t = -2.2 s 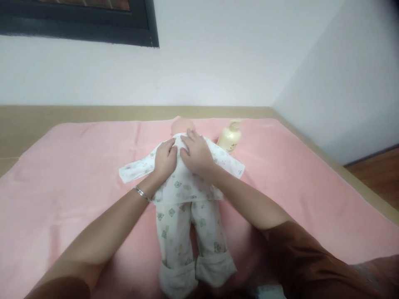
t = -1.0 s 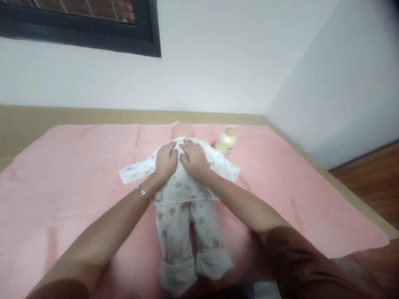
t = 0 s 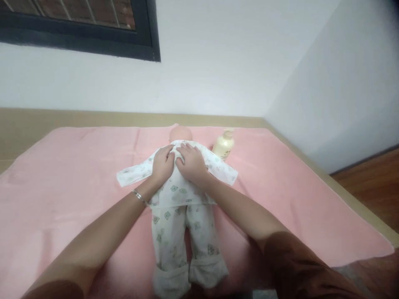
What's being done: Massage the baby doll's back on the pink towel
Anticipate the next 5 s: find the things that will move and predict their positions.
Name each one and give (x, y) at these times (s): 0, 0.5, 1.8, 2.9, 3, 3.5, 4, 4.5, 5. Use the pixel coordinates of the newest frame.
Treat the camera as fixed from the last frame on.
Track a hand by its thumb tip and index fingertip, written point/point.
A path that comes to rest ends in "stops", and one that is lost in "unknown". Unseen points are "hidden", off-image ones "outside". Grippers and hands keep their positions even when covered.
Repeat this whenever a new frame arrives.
left hand: (172, 153)/(176, 147) (172, 154)/(175, 147) (173, 153)/(177, 146) (172, 153)/(175, 147) (172, 153)/(174, 147) (215, 123)/(210, 123) (202, 117)/(221, 120) (178, 123)/(195, 123) (184, 131)/(196, 130)
right hand: (178, 158)/(175, 149) (179, 160)/(175, 151) (264, 175)/(269, 171) (221, 121)/(213, 116) (227, 120)/(220, 111) (225, 119)/(226, 112) (218, 124)/(214, 136) (215, 126)/(215, 136) (215, 130)/(215, 137)

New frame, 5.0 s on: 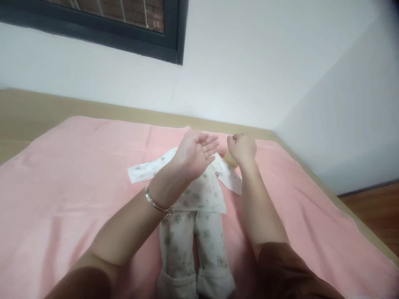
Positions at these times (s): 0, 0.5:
left hand: (207, 135)/(217, 135) (219, 147)/(231, 145)

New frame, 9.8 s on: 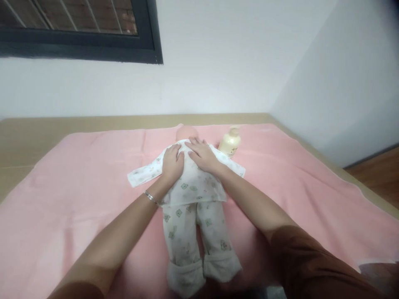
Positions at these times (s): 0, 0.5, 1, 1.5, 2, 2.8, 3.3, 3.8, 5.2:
right hand: (189, 152)/(183, 144) (185, 164)/(179, 152) (183, 166)/(178, 152) (187, 158)/(188, 147) (190, 154)/(191, 142) (186, 160)/(187, 147) (192, 148)/(196, 139) (191, 156)/(195, 146) (190, 151)/(198, 141)

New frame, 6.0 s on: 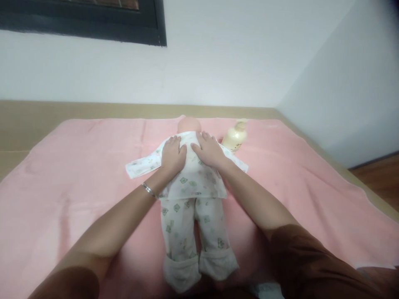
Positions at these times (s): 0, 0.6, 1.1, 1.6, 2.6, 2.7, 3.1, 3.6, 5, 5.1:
left hand: (184, 145)/(180, 138) (191, 152)/(189, 140) (183, 146)/(184, 139) (185, 148)/(185, 138) (179, 144)/(182, 138) (179, 142)/(182, 139) (181, 145)/(181, 138) (181, 145)/(182, 139) (190, 152)/(189, 141) (187, 150)/(186, 139)
right hand: (193, 143)/(197, 132) (194, 142)/(199, 134) (191, 148)/(191, 142) (191, 147)/(195, 138) (189, 153)/(193, 140) (188, 157)/(189, 142) (190, 144)/(195, 135) (194, 142)/(196, 134) stops

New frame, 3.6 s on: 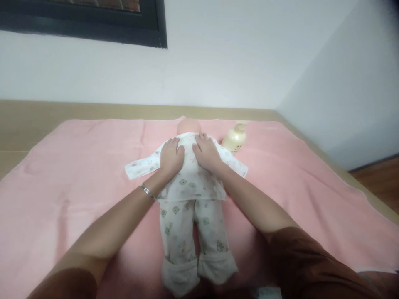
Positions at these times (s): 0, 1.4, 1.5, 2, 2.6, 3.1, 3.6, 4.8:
left hand: (181, 146)/(182, 140) (189, 154)/(189, 143) (187, 151)/(186, 140) (187, 151)/(185, 140) (179, 145)/(183, 141) stops
right hand: (194, 144)/(196, 136) (197, 143)/(197, 138) (196, 145)/(197, 137) (196, 144)/(196, 137) (188, 158)/(188, 143) (194, 144)/(196, 136) (187, 152)/(185, 141) (196, 142)/(191, 130)

